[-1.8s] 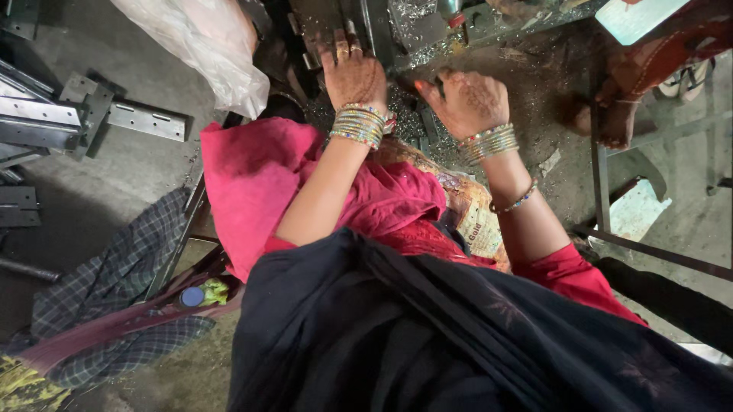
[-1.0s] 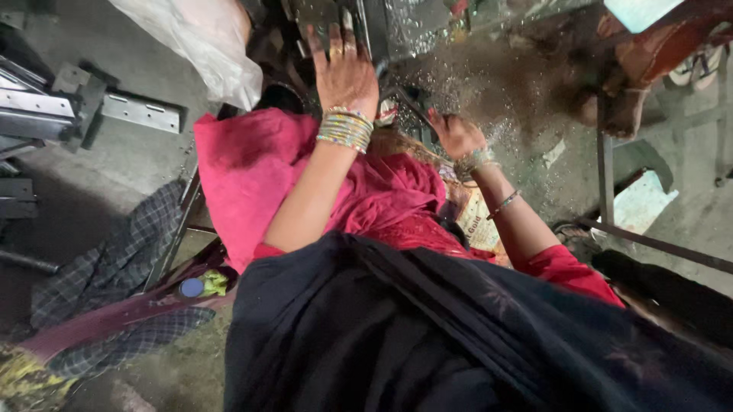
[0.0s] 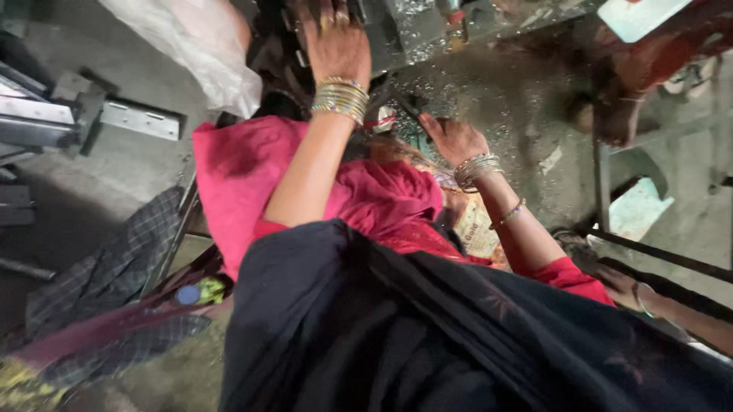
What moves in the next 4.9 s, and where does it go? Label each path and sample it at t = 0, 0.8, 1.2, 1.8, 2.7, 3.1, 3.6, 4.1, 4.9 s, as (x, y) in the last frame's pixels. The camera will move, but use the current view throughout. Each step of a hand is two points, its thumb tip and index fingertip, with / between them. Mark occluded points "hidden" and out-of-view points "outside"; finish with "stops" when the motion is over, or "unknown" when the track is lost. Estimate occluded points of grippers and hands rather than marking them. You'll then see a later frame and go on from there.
bent metal lever handle: (405, 108) (412, 88) (414, 96) (406, 90) (401, 101) (407, 111) (408, 105) (407, 113) (404, 79)
steel hinge: (357, 16) (376, 21) outside (372, 27) (355, 27) (355, 18) (348, 1) hidden hidden
left hand: (358, 30)/(351, 26) (368, 69)/(357, 48) (395, 23)/(385, 6) (371, 66)/(363, 46) (363, 55)/(354, 36) (359, 38)/(351, 27) (348, 13)/(343, 12) (335, 16)/(333, 5) (173, 91)/(148, 75)
right hand: (423, 117)/(435, 128) (418, 114)/(439, 102) (415, 117)/(440, 112) (413, 110)/(441, 100) (421, 126)/(445, 131) (415, 125)/(439, 131) (420, 127)/(442, 129) (418, 134)/(435, 135) (431, 74)/(455, 75)

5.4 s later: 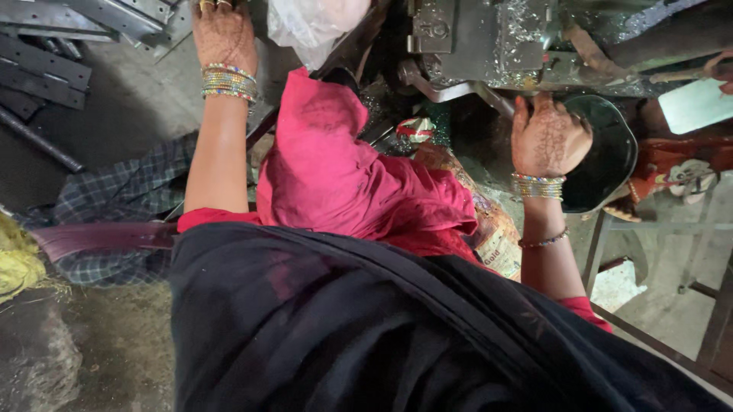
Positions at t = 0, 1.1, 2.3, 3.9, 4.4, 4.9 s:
bent metal lever handle: (490, 96) (498, 95) (494, 110) (480, 118) (481, 112) (483, 104)
steel hinge: hidden (459, 31) (476, 39) (472, 25) (471, 20) (471, 15)
right hand: (523, 100)/(541, 106) (502, 112)/(532, 109) (495, 134)/(518, 137) (486, 140)/(503, 151) (487, 142)/(503, 153) (493, 127)/(513, 135)

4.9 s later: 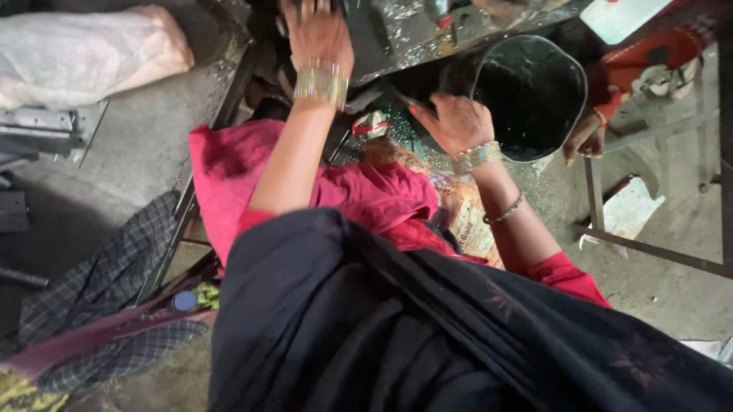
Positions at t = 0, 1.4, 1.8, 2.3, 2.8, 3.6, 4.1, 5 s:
bent metal lever handle: (396, 94) (406, 115) (402, 103) (404, 114) (404, 114) (399, 78) stops
white plastic bag: (86, 55) (86, 55) (86, 55) (86, 55) (86, 55) (86, 55) (93, 43) (191, 18)
steel hinge: (348, 14) (363, 37) (366, 26) (356, 17) (343, 1) (98, 88) hidden hidden
left hand: (341, 29)/(334, 17) (361, 69)/(349, 43) (364, 50)/(350, 38) (356, 25)/(343, 3) (337, 8)/outside (117, 93)/(102, 89) (73, 21)/(77, 94) (182, 0)/outside
right hand: (413, 114)/(438, 113) (413, 134)/(432, 134) (416, 124)/(438, 126) (414, 127)/(434, 128) (414, 133)/(438, 139) (438, 67)/(450, 64) (437, 65)/(453, 77) (435, 66)/(447, 78)

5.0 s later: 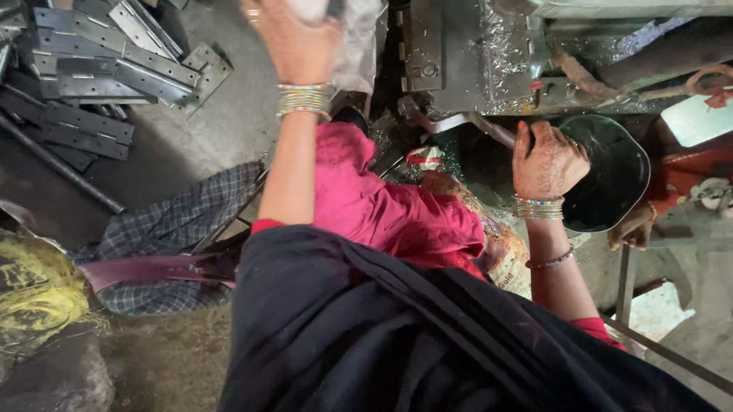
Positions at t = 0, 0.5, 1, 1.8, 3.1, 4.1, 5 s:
bent metal lever handle: (488, 127) (486, 124) (491, 126) (489, 126) (498, 133) (475, 159) (474, 135)
white plastic bag: (338, 29) (335, 36) (332, 44) stops
steel hinge: hidden hidden hidden (248, 85) (419, 138) (452, 78) (455, 68)
bunch of steel hinges: hidden hidden (159, 47) (231, 149) (238, 145) stops
right hand: (525, 125)/(532, 138) (532, 126)/(538, 132) (541, 129)/(547, 140) (531, 125)/(538, 131) (425, 166)/(433, 131) (481, 178)/(490, 171) (488, 160)/(509, 166)

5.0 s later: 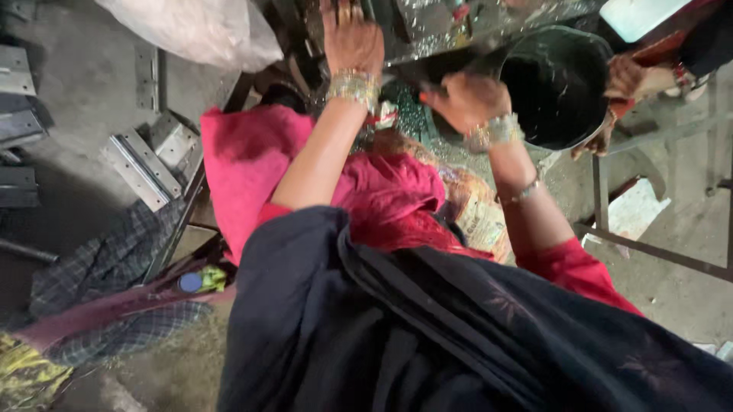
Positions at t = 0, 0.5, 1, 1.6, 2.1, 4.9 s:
bent metal lever handle: (410, 84) (415, 77) (413, 72) (428, 85) (410, 72) (415, 103)
steel hinge: (372, 14) (365, 6) outside outside (375, 16) hidden
right hand: (430, 107)/(455, 108) (428, 106)/(453, 107) (431, 79)/(448, 75) (445, 46)/(457, 46) (421, 85)/(443, 76) (427, 121)/(443, 117)

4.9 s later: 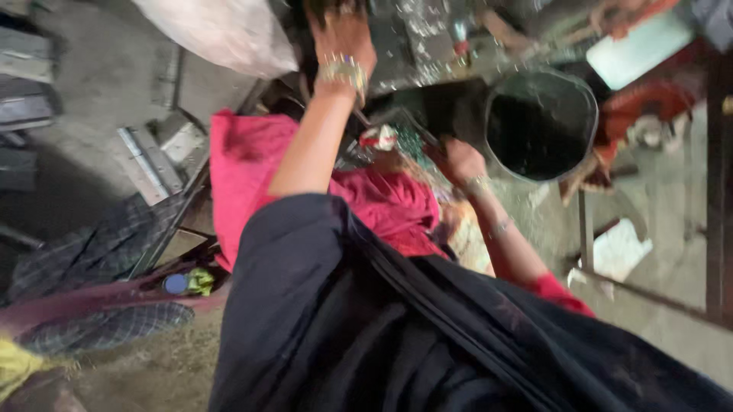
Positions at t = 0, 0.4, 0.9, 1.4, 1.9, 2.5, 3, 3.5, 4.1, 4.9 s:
bent metal lever handle: (415, 127) (414, 93) (413, 95) (416, 96) (425, 101) (418, 97) (419, 104) (418, 119) stops
steel hinge: (167, 78) (167, 78) (167, 78) (127, 61) (324, 112) (386, 61) (388, 49) (375, 53) (391, 46) hidden
right hand: (425, 145)/(441, 143) (446, 83)/(460, 84) (448, 85)/(464, 81) (439, 86)/(456, 83) (342, 147)/(341, 106) (427, 104)/(446, 86) (428, 123)/(444, 110) (427, 145)/(445, 146) (426, 140)/(448, 140) (429, 135)/(450, 141)

